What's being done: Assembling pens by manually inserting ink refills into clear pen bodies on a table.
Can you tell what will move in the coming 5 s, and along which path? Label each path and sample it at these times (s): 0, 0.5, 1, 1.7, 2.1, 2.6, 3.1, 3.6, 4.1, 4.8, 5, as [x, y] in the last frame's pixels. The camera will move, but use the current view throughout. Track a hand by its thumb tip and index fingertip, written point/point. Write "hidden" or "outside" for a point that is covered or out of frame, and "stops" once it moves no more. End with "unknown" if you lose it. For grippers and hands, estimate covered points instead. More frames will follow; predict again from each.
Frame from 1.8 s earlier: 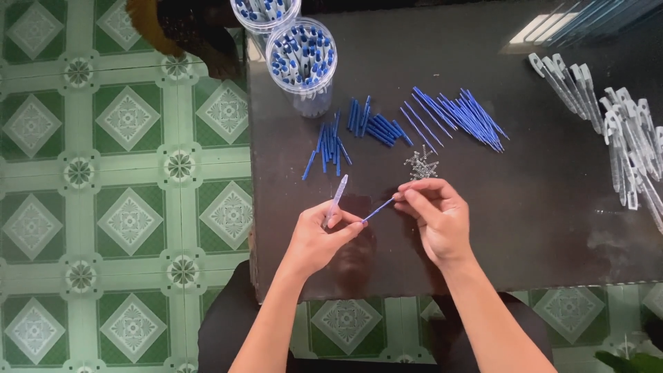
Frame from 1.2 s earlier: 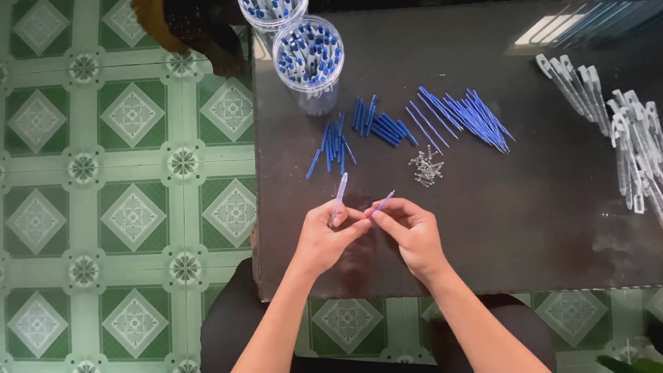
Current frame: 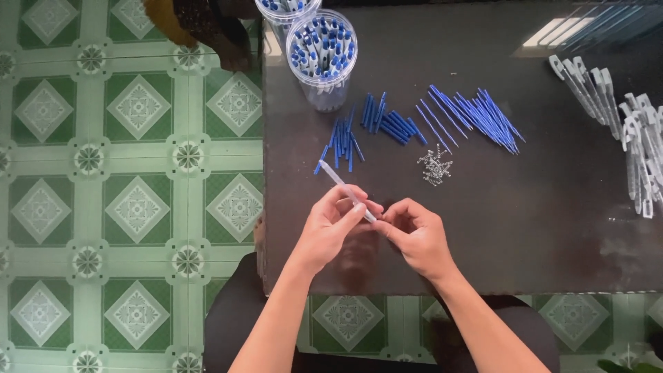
clear pen body: [348, 191] [279, 169] [278, 173] [296, 176] [296, 176] [342, 191] [342, 186] [350, 191] [302, 132] [304, 60] hidden
thin blue ink refill: [352, 212] [328, 191] [328, 188] [342, 196] [343, 197] hidden hidden hidden hidden hidden hidden
dark blue pen plunger: [357, 148] [357, 148] [377, 205] [371, 209] [372, 210] [375, 213] hidden hidden hidden hidden hidden
left hand: [365, 206]/[369, 196] [290, 173]/[289, 165] [290, 174]/[286, 168] [310, 179]/[307, 173] [311, 179]/[309, 173] [363, 198]/[359, 191] [372, 207]/[364, 194] [373, 207]/[371, 201] [317, 170]/[311, 155] [307, 60]/[289, 85] [325, 83]/[309, 44]
right hand: [374, 225]/[381, 222] [373, 163]/[373, 158] [385, 217]/[386, 213] [386, 219]/[383, 214] [387, 218]/[383, 214] [380, 219]/[377, 215] [373, 222]/[375, 213] [375, 221]/[369, 218] [372, 220]/[370, 211] [438, 196]/[432, 198] [632, 174]/[635, 161]

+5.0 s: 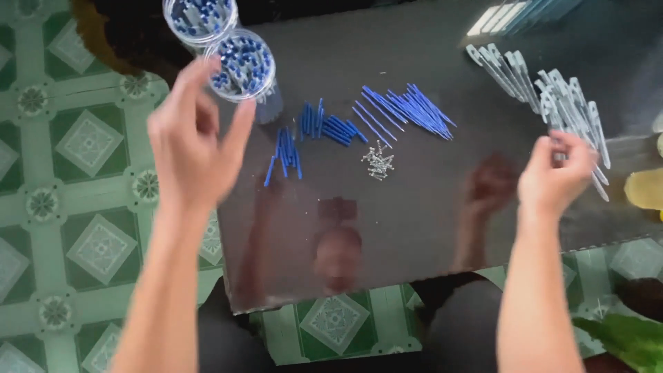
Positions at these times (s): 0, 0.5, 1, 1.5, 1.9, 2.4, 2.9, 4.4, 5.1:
clear pen body: hidden [565, 142] [306, 221] [266, 209] [271, 219] [317, 230] [288, 220] [280, 217] [297, 220]
thin blue ink refill: [382, 113] [382, 113] [382, 113] [382, 113] [385, 107] [345, 260] [323, 240] [317, 231] [338, 226]
left hand: [246, 99]/[221, 65] [325, 235]/[325, 229] [314, 231]/[331, 236] [278, 217]/[294, 219] [299, 220]/[289, 242] [344, 259]/[312, 263] [324, 241]/[293, 250] [318, 234]/[288, 248] [329, 239]/[298, 251]
right hand: [550, 143]/[551, 131] [588, 153]/[589, 152] [355, 189]/[353, 205] [409, 129]/[408, 128] [408, 127]/[410, 135] [365, 244]/[370, 247] [400, 164]/[396, 159] [415, 156]/[398, 139] [351, 214]/[344, 212]

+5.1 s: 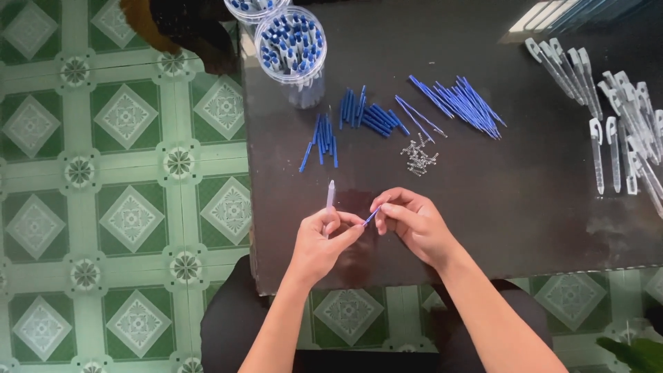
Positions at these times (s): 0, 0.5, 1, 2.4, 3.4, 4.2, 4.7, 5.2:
clear pen body: [329, 206] [306, 197] [313, 195] [265, 189] [280, 189] [288, 192] [330, 202] [316, 197]
thin blue ink refill: [370, 217] [361, 232] [361, 247] [322, 197] [335, 205] [343, 207] hidden hidden
dark blue pen plunger: hidden hidden hidden [337, 152] [370, 211] [383, 210] [367, 222] [360, 218]
left hand: [360, 228]/[328, 237] [320, 198]/[325, 217] [323, 198]/[335, 191] [276, 184]/[286, 186] [289, 187]/[295, 188] [295, 190]/[302, 190] [347, 204]/[350, 205] [330, 198]/[337, 199]
right hand: [383, 205]/[376, 203] [364, 222]/[357, 224] [357, 238]/[353, 242] [349, 197]/[335, 190] [381, 220]/[374, 209] [376, 215]/[377, 205] [360, 228]/[359, 224] [368, 224]/[365, 217]

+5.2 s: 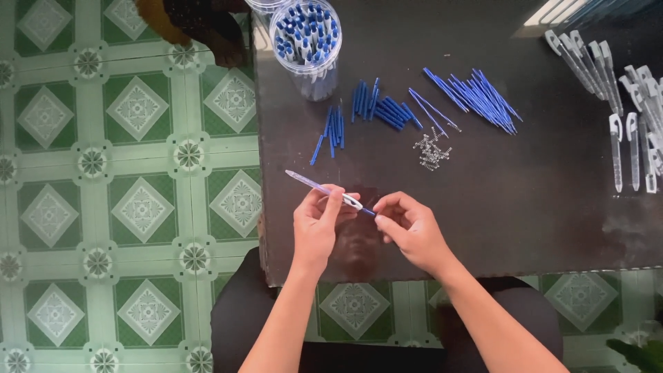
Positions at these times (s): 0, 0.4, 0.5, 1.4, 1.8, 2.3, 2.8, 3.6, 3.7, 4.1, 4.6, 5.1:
clear pen body: [324, 190] [336, 194] [333, 193] [339, 192] [341, 192] [369, 27] hidden hidden hidden hidden hidden hidden
clear pen body: [616, 152] [616, 152] [616, 152] [616, 152] [616, 152] [616, 152] [616, 152] [616, 152] [626, 148] [374, 245] [325, 216] [317, 205]
thin blue ink refill: [434, 108] [434, 108] [434, 108] [434, 108] [434, 108] [434, 108] [434, 108] [434, 108] [434, 108] [434, 108] [431, 107] [450, 116]
left hand: [339, 191]/[345, 192] [354, 197]/[357, 195] [350, 196]/[354, 193] [334, 192]/[346, 188] [336, 191]/[348, 185] [329, 190]/[333, 178] [328, 187]/[335, 182] [328, 190]/[335, 184] [330, 190]/[337, 184] [360, 205]/[395, 223] [315, 187]/[336, 196] [310, 193]/[322, 178]
right hand: [376, 218]/[373, 211] [376, 218]/[373, 212] [378, 217]/[375, 210] [376, 216]/[380, 211] [373, 216]/[373, 202] [419, 32]/[421, 26] [308, 82]/[297, 59] [620, 132]/[638, 128] [611, 142]/[621, 143] [372, 263]/[362, 263] [440, 111]/[441, 110] [447, 127]/[449, 110]

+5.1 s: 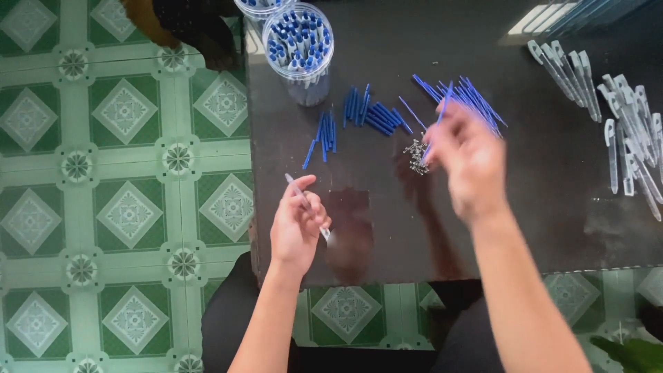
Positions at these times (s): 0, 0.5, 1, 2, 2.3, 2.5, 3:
clear pen body: [309, 208] [333, 224] [288, 212] [345, 218] [344, 218] [345, 218] [324, 210]
thin blue ink refill: [438, 121] [370, 213] [312, 197] [369, 215] [369, 215] [368, 216] [351, 205]
small metal spring: hidden [443, 132] [443, 132] [377, 209] [377, 210] [372, 213] [355, 197]
left hand: [301, 196]/[313, 181] [352, 211]/[353, 205] [298, 189]/[302, 190] [364, 226]/[365, 222] [364, 225]/[364, 222] [365, 225]/[366, 221] [351, 207]/[353, 205]
right hand: [435, 131]/[437, 115] [368, 216]/[372, 215] [449, 135]/[454, 126] [387, 207]/[381, 203] [386, 205]/[380, 201] [375, 211]/[369, 208] [359, 233]/[354, 220]

